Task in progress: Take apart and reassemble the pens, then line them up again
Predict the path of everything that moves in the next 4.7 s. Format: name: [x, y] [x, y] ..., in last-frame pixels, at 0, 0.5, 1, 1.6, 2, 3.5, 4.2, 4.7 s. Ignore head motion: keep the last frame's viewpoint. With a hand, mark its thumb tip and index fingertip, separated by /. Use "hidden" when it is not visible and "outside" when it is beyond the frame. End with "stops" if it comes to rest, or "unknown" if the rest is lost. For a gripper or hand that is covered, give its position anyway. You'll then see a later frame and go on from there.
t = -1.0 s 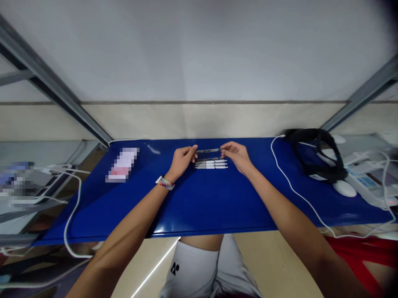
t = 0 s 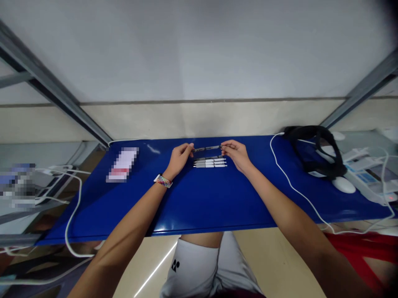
translucent gray pen barrel: [213, 147] [216, 146] [221, 143] stops
left hand: [195, 145]/[196, 153] [196, 147]/[194, 146] [193, 146]/[192, 144] stops
right hand: [221, 147]/[222, 146] [225, 145]/[225, 143] [230, 142]/[230, 142] [232, 142]/[232, 142] stops

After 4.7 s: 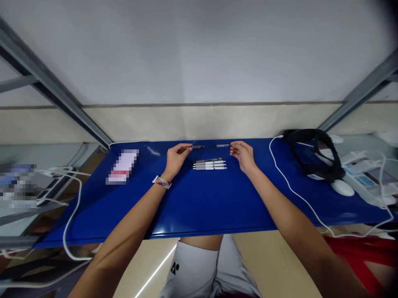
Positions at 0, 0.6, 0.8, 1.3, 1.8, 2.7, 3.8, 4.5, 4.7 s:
dark pen front section with grip: [197, 147] [198, 147] [198, 147] [197, 147] [197, 147] [200, 152] stops
translucent gray pen barrel: [223, 146] [224, 147] [224, 146] [223, 146] [223, 147] [215, 151] stops
left hand: [193, 148]/[193, 146] [193, 149]/[193, 146] [193, 149]/[193, 146] [193, 148]/[193, 146] [193, 149]/[193, 146] [195, 148]/[194, 160] [198, 153]/[198, 150] stops
right hand: [232, 144]/[233, 145] [232, 145]/[232, 145] [233, 145]/[232, 145] [232, 145]/[232, 145] [232, 145]/[232, 145] [223, 150]/[223, 148] stops

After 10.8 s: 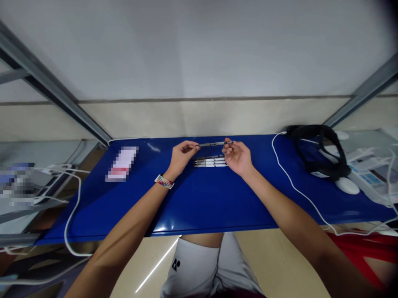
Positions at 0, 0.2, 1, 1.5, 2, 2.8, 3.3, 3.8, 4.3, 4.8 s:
dark pen front section with grip: [205, 145] [205, 146] [206, 145] [204, 146] [203, 151] [203, 156] stops
translucent gray pen barrel: [218, 144] [218, 144] [219, 144] [217, 143] [215, 150] [215, 155] stops
left hand: [200, 148]/[198, 147] [200, 148]/[198, 146] [201, 148]/[199, 147] [200, 148]/[198, 147] [199, 152]/[199, 151] [197, 155]/[200, 157] [197, 146]/[203, 147] [196, 148]/[203, 152] stops
right hand: [232, 143]/[228, 140] [233, 142]/[227, 140] [233, 143]/[228, 141] [234, 141]/[227, 139] [221, 150]/[218, 148] [223, 154]/[219, 155] [224, 148]/[219, 146] [220, 153]/[215, 150] stops

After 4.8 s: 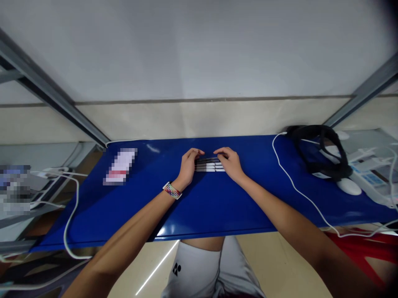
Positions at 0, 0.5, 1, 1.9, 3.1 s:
left hand: [197, 151]/[203, 155] [185, 150]/[186, 147] [185, 152]/[180, 143] stops
right hand: [219, 155]/[214, 154] [236, 148]/[233, 143] stops

